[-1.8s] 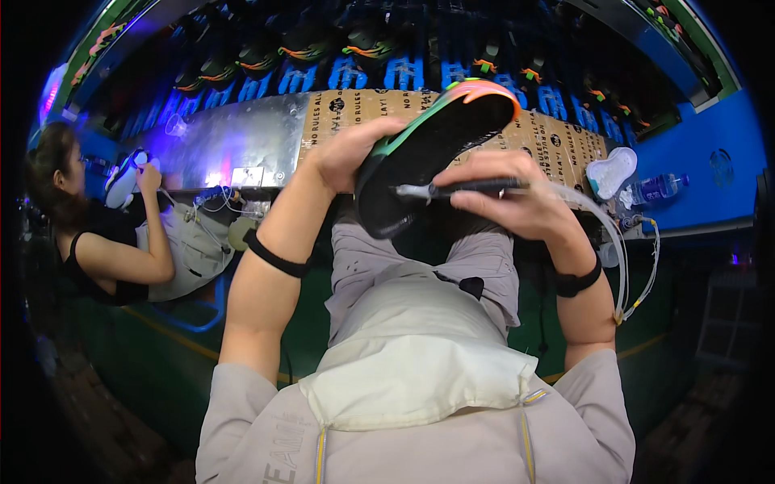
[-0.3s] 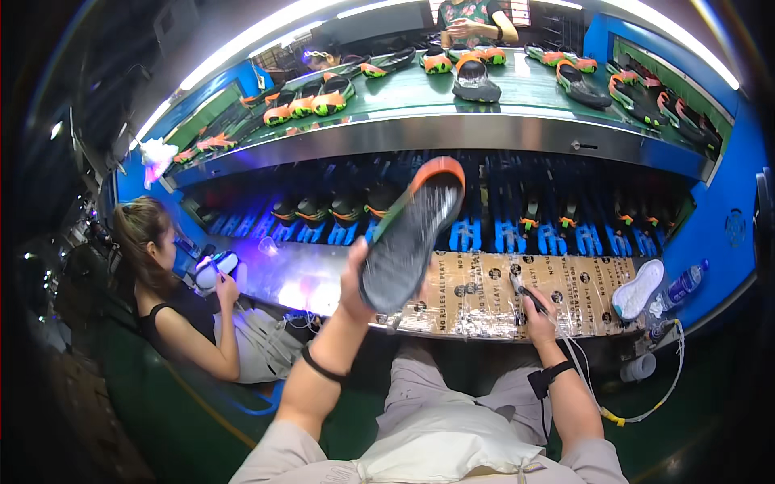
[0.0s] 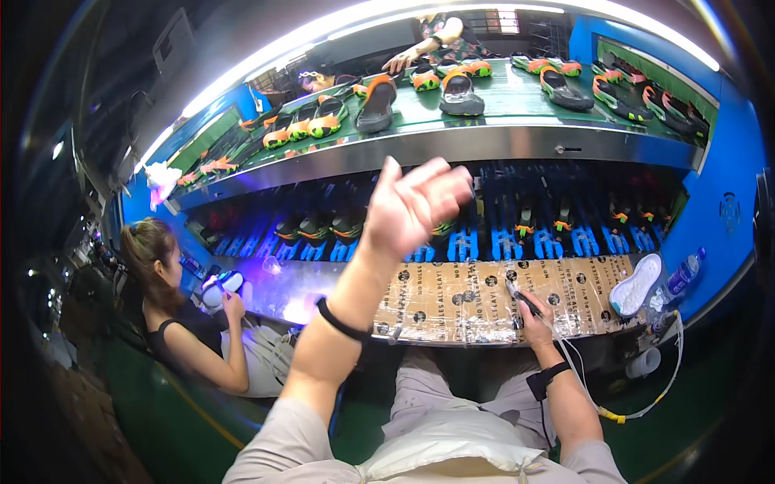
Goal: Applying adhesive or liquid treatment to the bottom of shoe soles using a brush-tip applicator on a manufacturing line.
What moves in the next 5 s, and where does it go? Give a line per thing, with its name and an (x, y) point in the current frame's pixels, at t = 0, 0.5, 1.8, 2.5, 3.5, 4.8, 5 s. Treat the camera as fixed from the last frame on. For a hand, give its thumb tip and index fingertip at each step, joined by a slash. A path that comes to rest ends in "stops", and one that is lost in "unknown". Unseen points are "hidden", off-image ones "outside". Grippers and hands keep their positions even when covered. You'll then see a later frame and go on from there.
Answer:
brush-tip applicator with tube: (524, 300) (520, 306) (519, 314) (513, 308) (515, 309) (438, 283) (436, 282)
black sole with orange-green trim: (377, 104) (377, 104) (377, 104) (396, 99) (408, 102) hidden hidden
black sole with orange-green trim: (328, 116) (328, 116) (328, 116) (328, 116) (311, 131) (419, 315) (421, 318)
left hand: (389, 165)/(446, 169) (469, 409)/(464, 409) (466, 390)/(457, 392) (408, 113)/(385, 98) (308, 122)/(293, 129) (388, 299)/(425, 289) (389, 301)/(428, 292)
right hand: (522, 304)/(523, 294) (516, 308)/(518, 297) (515, 319)/(517, 304) (512, 315)/(513, 302) (516, 314)/(517, 303) (430, 284)/(427, 280) (427, 283)/(425, 279)

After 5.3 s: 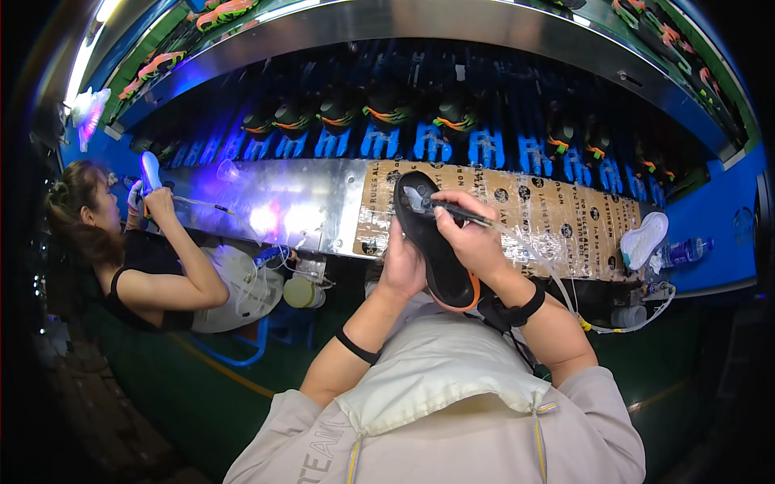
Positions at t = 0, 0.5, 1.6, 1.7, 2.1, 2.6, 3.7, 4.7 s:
brush-tip applicator with tube: (453, 211) (461, 201) (414, 281) (423, 245) (428, 272) (446, 241) (501, 210) (440, 259)
black sole with orange-green trim: (434, 242) (433, 239) (364, 204) (356, 191) (351, 172) (424, 161) (376, 215) (416, 222)
left hand: (391, 216)/(436, 204) (389, 210)/(435, 200) (325, 186)/(387, 171) (312, 178)/(381, 162) (293, 158)/(382, 142) (378, 104)/(441, 118) (327, 204)/(376, 197) (386, 224)/(424, 216)
right hand: (437, 213)/(436, 200) (447, 223)/(442, 203) (411, 287)/(397, 270) (414, 270)/(402, 252) (425, 281)/(402, 266) (443, 264)/(415, 247) (492, 216)/(485, 204) (431, 256)/(424, 241)

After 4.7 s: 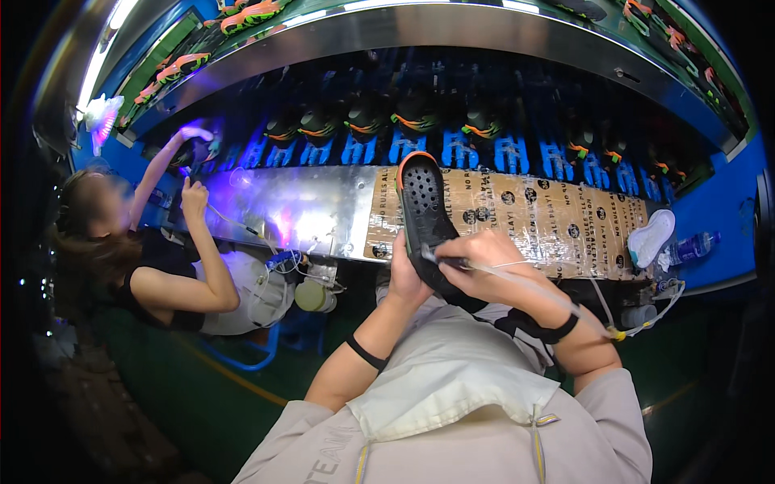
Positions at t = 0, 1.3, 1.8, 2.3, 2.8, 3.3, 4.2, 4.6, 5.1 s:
brush-tip applicator with tube: (458, 261) (440, 217) (443, 243) (459, 270) (451, 235) (479, 268) (481, 241) (491, 247) (493, 193)
black sole with orange-green trim: (432, 227) (409, 215) (388, 195) (387, 180) (391, 184) (412, 169) (451, 197) (433, 198) (427, 205)
left hand: (403, 231)/(440, 221) (375, 222)/(412, 204) (356, 210)/(401, 185) (354, 191)/(412, 170) (360, 199)/(412, 177) (364, 175)/(426, 162) (442, 162)/(455, 189) (408, 172)/(430, 183) (395, 194)/(430, 202)
right hand: (449, 259)/(442, 245) (427, 236)/(417, 218) (435, 258)/(423, 242) (451, 279)/(437, 267) (438, 256)/(428, 236) (469, 286)/(452, 269) (478, 267)/(453, 250) (491, 252)/(472, 234) (476, 209)/(470, 192)

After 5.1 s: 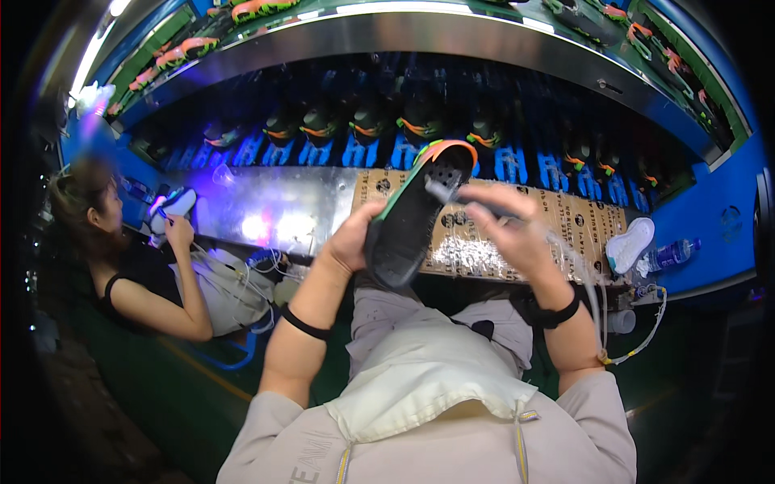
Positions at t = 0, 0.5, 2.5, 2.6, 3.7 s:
brush-tip applicator with tube: (482, 203) (512, 218) (501, 210) (498, 210) (459, 242)
black sole with orange-green trim: (418, 212) (384, 95) outside outside hidden
black sole with orange-green trim: hidden outside (362, 178) (368, 192) (401, 224)
left hand: (386, 200)/(419, 209) (324, 80)/(403, 84) (358, 160)/(382, 160) (361, 172)/(387, 169) (363, 203)/(414, 199)
right hand: (465, 218)/(460, 201) (511, 225)/(505, 208) (499, 212)/(495, 203) (496, 212)/(492, 203) (441, 254)/(435, 239)

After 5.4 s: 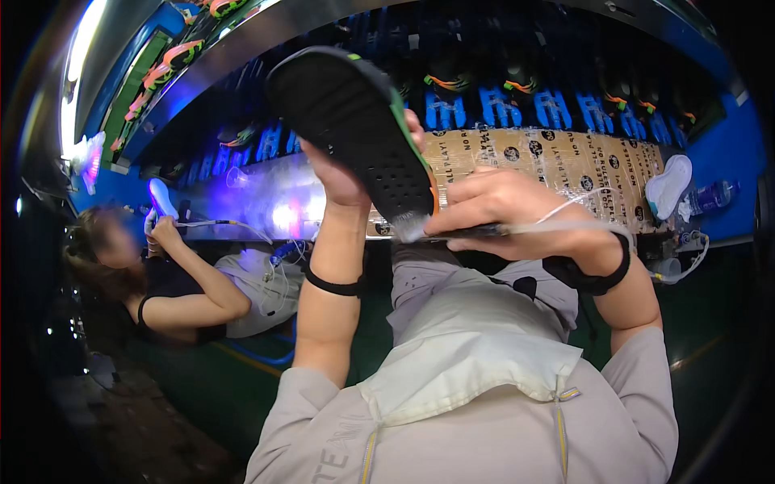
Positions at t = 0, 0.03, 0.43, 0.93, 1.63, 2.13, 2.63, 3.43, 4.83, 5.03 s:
brush-tip applicator with tube: (458, 231) (460, 236) (464, 192) (463, 222) (477, 204) (519, 167) (502, 165) (463, 154) (435, 225) (441, 205)
black sole with orange-green trim: (360, 136) (364, 134) (457, 112) (474, 141) (403, 106) (417, 247) (435, 197) (430, 195) (356, 148) (344, 145)
left hand: (286, 138)/(388, 99) (291, 132)/(398, 98) (387, 57)/(452, 69) (479, 82)/(473, 129) (353, 68)/(419, 67) (358, 216)/(419, 225) (405, 204)/(456, 197) (398, 192)/(441, 169) (336, 171)/(393, 137) (323, 163)/(389, 130)
right hand: (455, 246)/(436, 229) (458, 250)/(438, 235) (454, 224)/(432, 203) (462, 224)/(433, 210) (473, 222)/(454, 202) (516, 170)/(509, 162) (487, 168)/(482, 158) (452, 169)/(449, 148) (429, 229)/(414, 211) (437, 232)/(421, 211)

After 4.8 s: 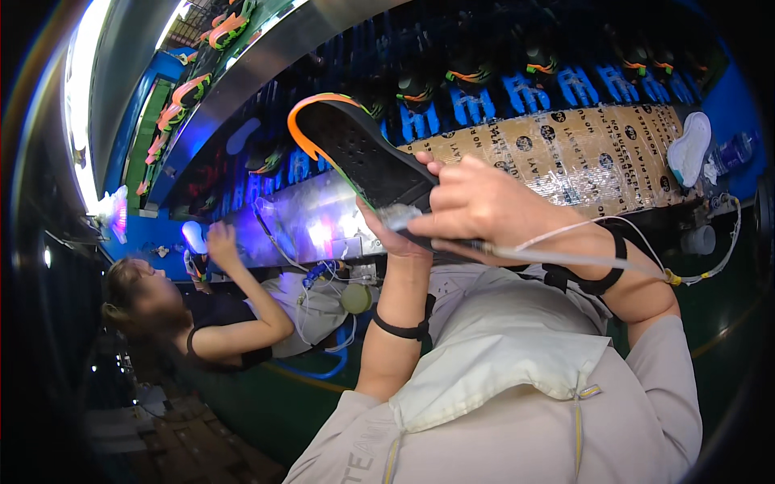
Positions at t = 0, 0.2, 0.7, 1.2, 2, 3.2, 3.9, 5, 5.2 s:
brush-tip applicator with tube: (446, 236) (447, 216) (479, 245) (501, 251) (510, 213) (551, 167) (552, 174) (547, 172) (547, 167)
black sole with orange-green trim: (369, 163) (357, 163) (361, 136) (460, 127) (450, 159) outside stops
black sole with orange-green trim: hidden hidden hidden hidden hidden (203, 56) outside hidden hidden
black sole with orange-green trim: hidden hidden hidden hidden hidden (243, 10) (243, 10) (224, 56) (228, 70)
left hand: (349, 193)/(398, 151) (335, 188)/(391, 145) (306, 170)/(396, 122) (392, 116)/(441, 112) (409, 153)/(450, 150) (212, 72)/(189, 78) (210, 14)/(184, 35) (221, 44)/(196, 68) (224, 79)/(201, 84)
right hand: (441, 240)/(422, 225) (448, 243)/(428, 225) (474, 262)/(450, 247) (494, 269)/(460, 258) (513, 234)/(489, 214) (549, 175)/(545, 162) (547, 181)/(544, 166) (546, 179)/(541, 166) (545, 173)/(542, 161)

